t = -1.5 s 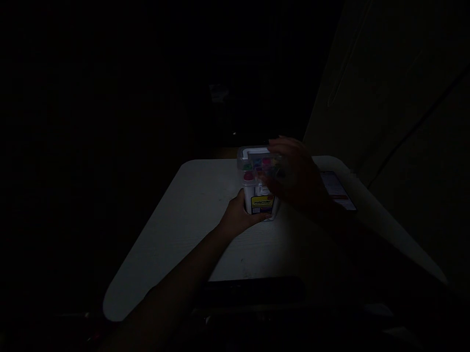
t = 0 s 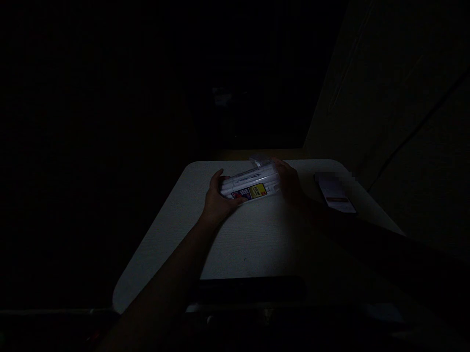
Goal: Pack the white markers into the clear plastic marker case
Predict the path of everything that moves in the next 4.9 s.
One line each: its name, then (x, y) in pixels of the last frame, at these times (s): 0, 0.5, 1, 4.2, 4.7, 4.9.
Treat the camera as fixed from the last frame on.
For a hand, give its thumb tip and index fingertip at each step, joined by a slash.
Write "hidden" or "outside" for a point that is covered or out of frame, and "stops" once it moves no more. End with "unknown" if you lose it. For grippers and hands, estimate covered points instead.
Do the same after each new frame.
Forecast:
left hand: (247, 201)/(223, 170) (241, 195)/(220, 172) (241, 195)/(225, 179) stops
right hand: (275, 160)/(266, 161) (271, 172)/(265, 180) (275, 174)/(271, 180) unknown

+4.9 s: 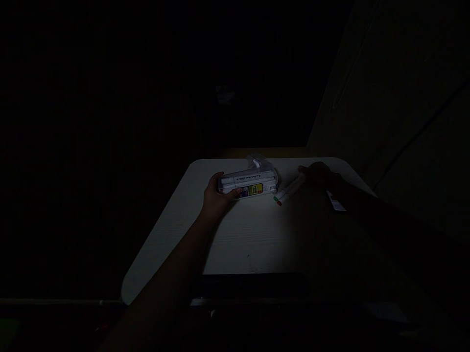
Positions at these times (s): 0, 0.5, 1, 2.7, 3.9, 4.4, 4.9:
bunch of white markers: (290, 189) (287, 178) hidden (298, 188) hidden hidden hidden
bunch of white markers: hidden hidden hidden (304, 165) (281, 182) hidden hidden
right hand: (298, 167)/(306, 178) (284, 186)/(279, 183) (271, 172)/(268, 177) (325, 160)/(322, 158) (277, 173)/(267, 171) (269, 179)/(265, 184) (276, 180)/(266, 174)

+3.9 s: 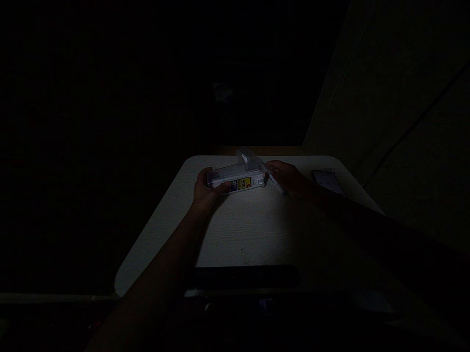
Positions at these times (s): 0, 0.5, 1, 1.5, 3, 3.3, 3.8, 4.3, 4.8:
bunch of white markers: hidden hidden (252, 176) hidden (281, 182) hidden hidden hidden hidden
right hand: (272, 170)/(262, 168) (265, 176)/(261, 181) (271, 177)/(262, 171) (268, 178)/(265, 175) (275, 171)/(270, 178) (266, 181)/(257, 184) (267, 183)/(266, 180) (271, 183)/(266, 177) (275, 182)/(270, 178)

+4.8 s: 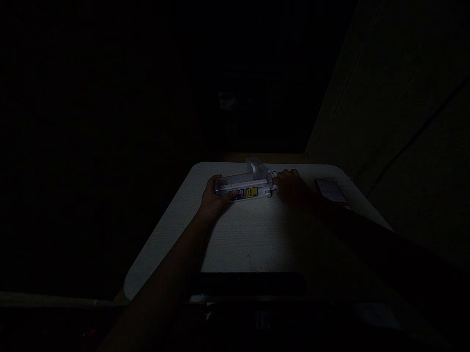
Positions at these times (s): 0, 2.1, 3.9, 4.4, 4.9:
bunch of white markers: (254, 189) (291, 189) hidden hidden hidden
bunch of white markers: hidden hidden hidden (254, 189) (302, 175)
right hand: (279, 189)/(273, 184) (288, 177)/(282, 180) unknown

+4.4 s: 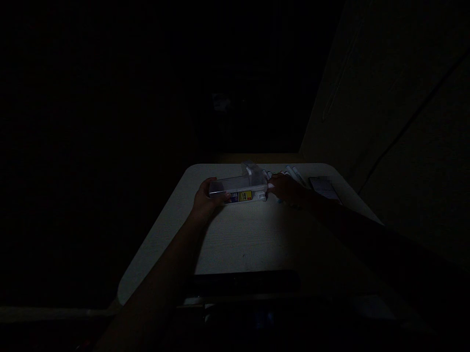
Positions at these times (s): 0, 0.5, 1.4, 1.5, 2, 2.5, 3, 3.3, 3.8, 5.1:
bunch of white markers: (250, 190) (296, 175) (280, 189) (279, 189) hidden hidden hidden hidden hidden hidden
left hand: (232, 195)/(216, 181) (229, 193)/(213, 180) (229, 193)/(212, 181) (229, 193)/(212, 181) (229, 194)/(213, 181) (229, 194)/(213, 181) (224, 193)/(211, 180) (226, 198)/(214, 181) (224, 194)/(211, 181) (222, 191)/(206, 186)
right hand: (270, 189)/(269, 190) (314, 180)/(312, 178) (291, 207)/(297, 201) (289, 206)/(293, 199) (268, 201)/(266, 187) (266, 204)/(265, 195) (262, 188)/(258, 189) (262, 196)/(259, 195) (266, 194)/(260, 189) (294, 205)/(294, 200)

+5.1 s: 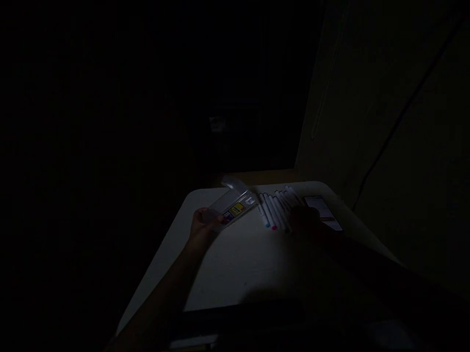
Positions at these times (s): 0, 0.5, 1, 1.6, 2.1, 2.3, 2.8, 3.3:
clear plastic marker case: (231, 206) (227, 201) (230, 200) (231, 199) (236, 193) (239, 197) (242, 202) hidden
left hand: (222, 215)/(206, 210) (218, 212)/(215, 209) (233, 221)/(222, 212) (225, 221)/(218, 200) (245, 197)/(238, 196) (247, 205)/(240, 198) (244, 219)/(238, 200) unknown
right hand: (293, 223)/(292, 218) (283, 204)/(286, 197) (273, 213)/(271, 203) (270, 214)/(268, 205) (269, 213)/(270, 200) (269, 213)/(271, 200) (271, 212)/(271, 200) (265, 217)/(261, 216)

